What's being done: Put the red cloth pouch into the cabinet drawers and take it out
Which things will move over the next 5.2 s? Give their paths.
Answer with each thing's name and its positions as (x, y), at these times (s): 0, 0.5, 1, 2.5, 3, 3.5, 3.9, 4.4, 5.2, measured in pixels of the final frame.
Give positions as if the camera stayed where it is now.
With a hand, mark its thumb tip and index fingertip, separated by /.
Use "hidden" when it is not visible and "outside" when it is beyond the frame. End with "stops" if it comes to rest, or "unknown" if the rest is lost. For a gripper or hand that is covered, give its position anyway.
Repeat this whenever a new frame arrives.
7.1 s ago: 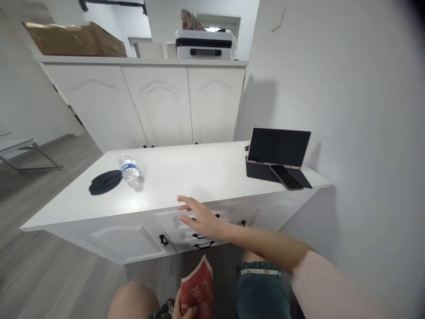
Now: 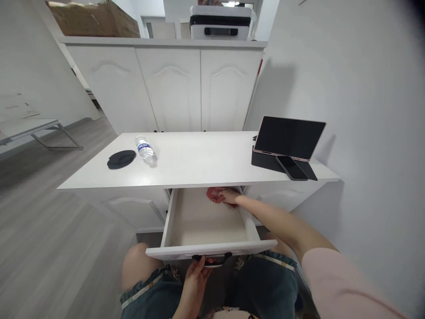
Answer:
red patterned cloth pouch: hidden hidden (238, 198) (186, 225) (180, 234) (206, 233) (226, 232) (246, 227) (254, 207)
white drawer with black handle: (211, 253) (211, 252) (210, 243) hidden (210, 220) (210, 220) (209, 219) stops
left hand: (205, 257)/(201, 263) (204, 255)/(201, 265) (203, 246)/(202, 253) unknown

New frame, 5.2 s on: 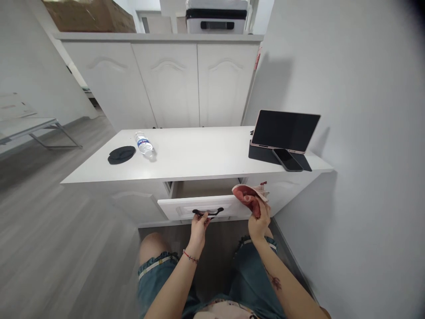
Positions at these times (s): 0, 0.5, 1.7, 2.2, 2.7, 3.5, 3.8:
red patterned cloth pouch: (251, 198) (254, 211) (227, 244) (227, 255) (223, 264) (224, 267) (234, 243)
white drawer with black handle: (208, 207) (207, 201) (206, 189) stops
white drawer with black handle: hidden (209, 209) (209, 209) (209, 209) (210, 209) (209, 218) (209, 224)
left hand: (208, 211)/(204, 215) (208, 205)/(203, 208) (207, 191)/(203, 194) (202, 202)/(199, 206) (199, 206)/(200, 206) (203, 216)/(200, 217) (204, 225)/(201, 225)
right hand: (257, 209)/(256, 197) (258, 215)/(260, 209) (230, 235)/(228, 234) (230, 247)/(228, 247) (231, 259)/(228, 257) (230, 256)/(226, 255) (239, 236)/(238, 232)

